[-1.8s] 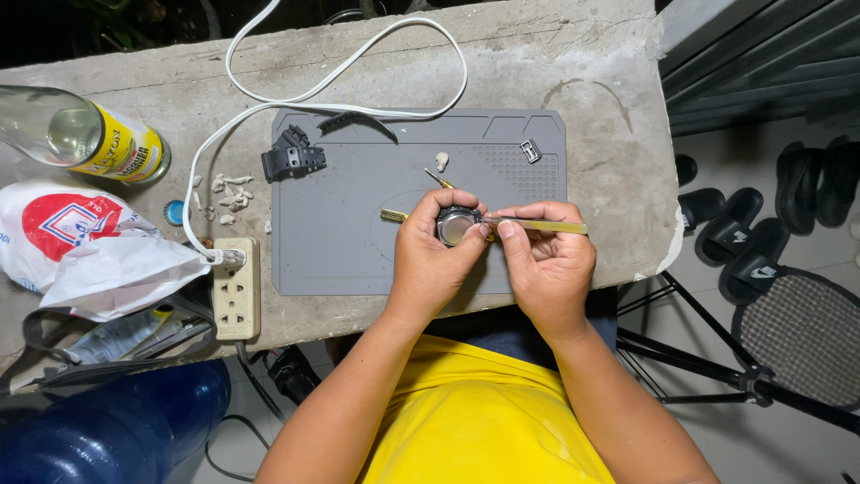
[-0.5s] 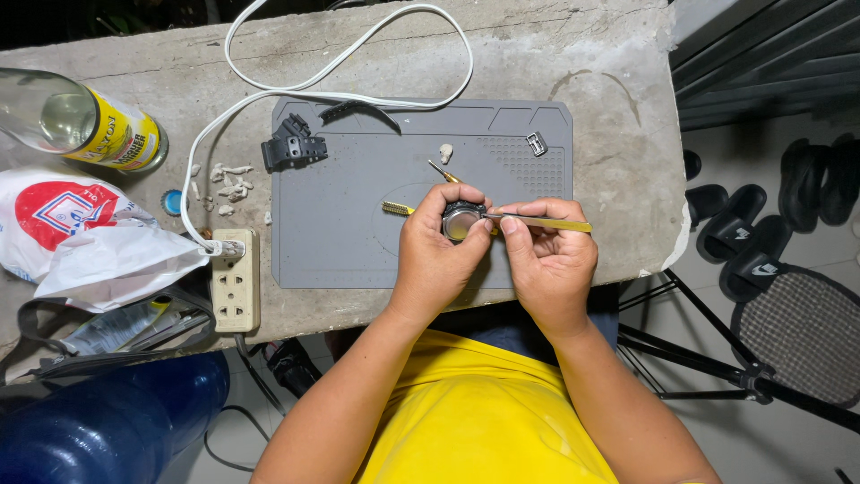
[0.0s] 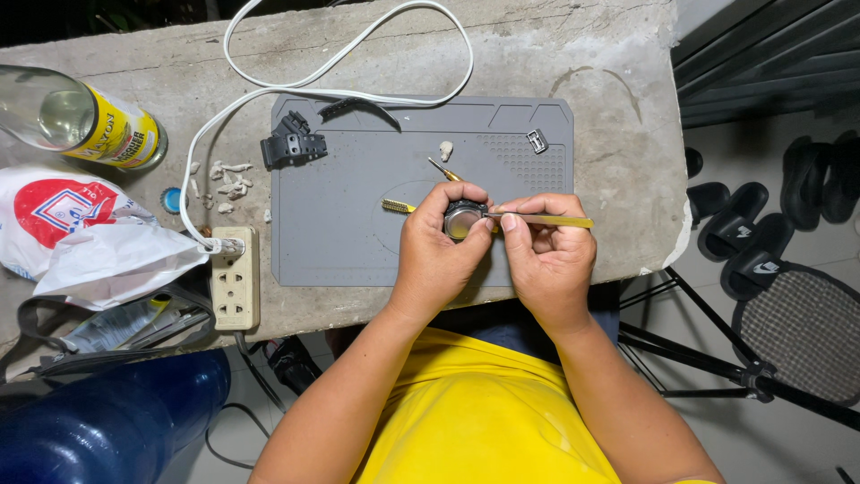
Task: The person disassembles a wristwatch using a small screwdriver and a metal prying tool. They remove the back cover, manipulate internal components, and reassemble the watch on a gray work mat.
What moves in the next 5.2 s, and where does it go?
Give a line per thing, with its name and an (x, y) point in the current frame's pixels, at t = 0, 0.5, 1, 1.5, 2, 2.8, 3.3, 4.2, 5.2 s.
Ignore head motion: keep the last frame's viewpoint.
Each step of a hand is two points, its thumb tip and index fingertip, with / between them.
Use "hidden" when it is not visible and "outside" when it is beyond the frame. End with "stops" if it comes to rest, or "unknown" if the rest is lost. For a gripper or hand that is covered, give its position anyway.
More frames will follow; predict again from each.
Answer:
metal tweezers: (543, 219) (540, 221) (539, 223) (540, 226) (536, 229) (536, 229) (524, 234) (518, 237) (540, 229)
left hand: (485, 221)/(480, 196) (484, 222)/(478, 198) (483, 224)/(476, 200) (482, 224)/(478, 203) (480, 224)/(475, 203) (477, 221)/(469, 192) (474, 218)/(468, 194) (473, 219)/(470, 196) (471, 233)/(457, 182)
right hand: (509, 213)/(523, 210) (509, 214)/(520, 213) (507, 216)/(519, 216) (507, 218)/(518, 219) (502, 220)/(513, 219) (503, 218)/(516, 216) (491, 217)/(502, 219) (489, 214)/(498, 222) (511, 214)/(522, 213)

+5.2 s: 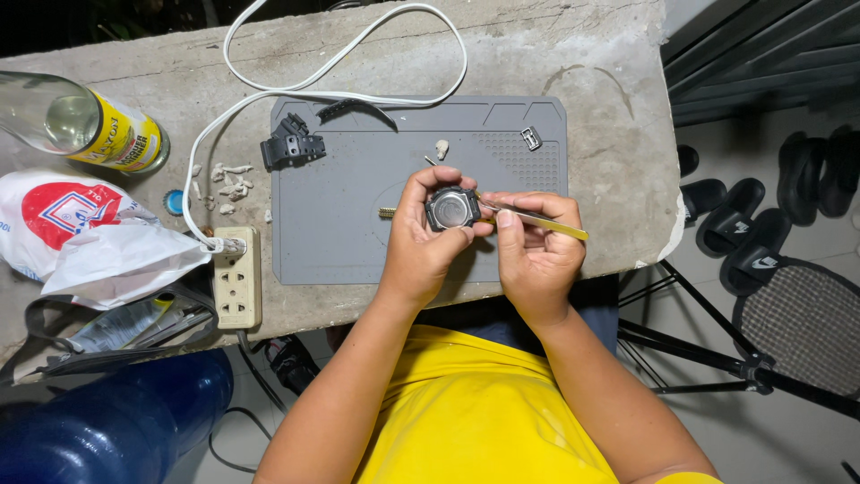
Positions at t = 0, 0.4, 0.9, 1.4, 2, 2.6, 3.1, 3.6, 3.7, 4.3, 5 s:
black wristwatch case: (451, 210) (452, 212) (461, 204) (497, 188) (543, 162) (549, 161) (544, 158) (524, 130) (512, 124) stops
metal tweezers: (537, 222) (556, 220) (545, 189) (525, 195) (501, 209) (478, 223) stops
small gold screwdriver: (431, 161) (431, 161) (431, 161) (431, 161) (431, 161) (431, 161) (431, 161) (431, 161) (431, 161) (456, 179) (473, 267)
yellow-handled brush: (388, 212) (388, 212) (388, 212) (388, 212) (388, 212) (388, 212) (388, 212) (388, 212) (388, 212) (393, 208) (457, 271)
left hand: (470, 228)/(455, 178) (479, 212)/(464, 185) (480, 220)/(466, 166) (493, 212)/(492, 145) (550, 196)/(523, 108) (527, 168)/(540, 117) (555, 195)/(517, 158) (528, 221)/(540, 197) (540, 231)/(548, 206) (509, 229)/(496, 221) (455, 182)/(456, 168)
right hand: (509, 207)/(520, 206) (530, 209)/(537, 204) (534, 203)/(541, 199) (539, 194)/(532, 173) (558, 179)/(566, 140) (570, 173)/(577, 138) (564, 158)/(565, 127) (542, 118)/(544, 100) (527, 110)/(530, 95) (541, 143)/(546, 115) (543, 130)/(540, 125)

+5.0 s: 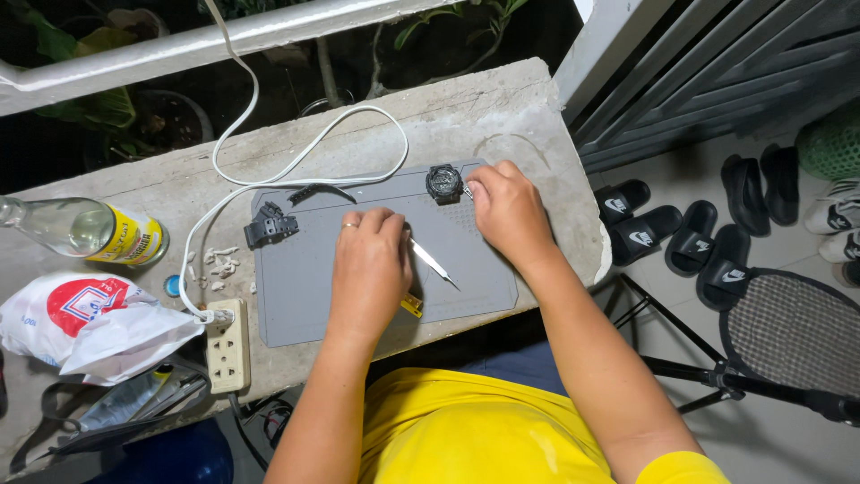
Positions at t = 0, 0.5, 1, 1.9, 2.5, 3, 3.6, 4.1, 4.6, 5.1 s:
black wristwatch case: (445, 184) (448, 196) (443, 246) (460, 231) (458, 239) (456, 246) stops
small gold screwdriver: (411, 300) (379, 318) stops
yellow-handled brush: (410, 309) (373, 330) stops
short black watch strap: (271, 230) (271, 230) (271, 230) (278, 208) (390, 233) (427, 246) (412, 262) (381, 261) (353, 260) (353, 260)
long curved black watch strap: (322, 190) (322, 190) (322, 190) (322, 190) (322, 190) (317, 191) (344, 207) (350, 232) (365, 224) (365, 224)
left hand: (403, 236)/(403, 225) (457, 325)/(451, 305) (426, 320)/(410, 301) (278, 233)/(262, 211) (407, 267)/(390, 244) (284, 214)/(275, 192) (322, 224)/(329, 229) (279, 240)/(280, 222) (274, 222)/(272, 209) (296, 215)/(298, 204)
right hand: (473, 186)/(471, 183) (434, 217)/(440, 158) (447, 273)/(454, 188) (455, 248)/(462, 198) (423, 271)/(414, 239) (423, 274)/(424, 271) (416, 279)/(414, 275) (368, 245)/(357, 237) (434, 314)/(426, 306) (463, 362)/(455, 362)

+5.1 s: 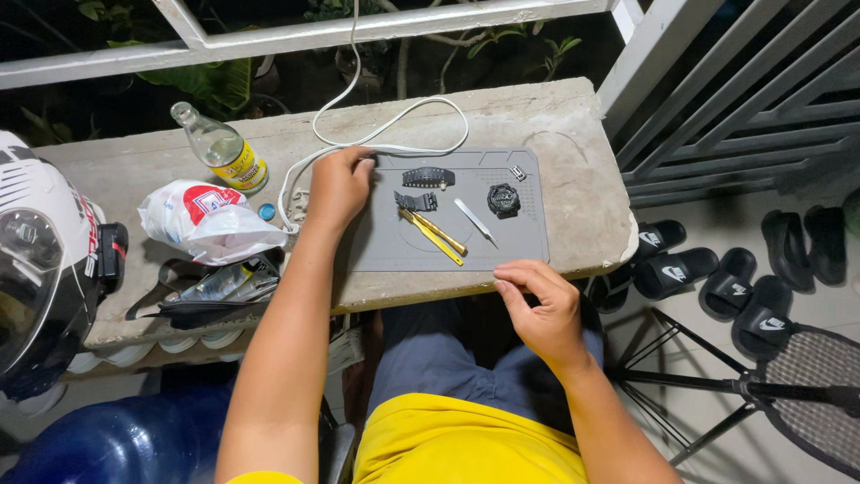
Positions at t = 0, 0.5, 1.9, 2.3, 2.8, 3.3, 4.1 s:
small black strap end piece: (367, 161) (416, 185) hidden hidden hidden hidden hidden
left hand: (374, 167)/(377, 159) (356, 173)/(358, 150) (379, 341)/(375, 346) (381, 337)/(378, 340) (393, 339)/(383, 341) (419, 340)/(422, 333) (466, 331)/(440, 355)
right hand: (499, 278)/(493, 275) (505, 296)/(498, 292) (631, 143)/(676, 106) (570, 122)/(604, 77) (628, 106)/(670, 100) (500, 272)/(489, 272) (455, 319)/(440, 315)

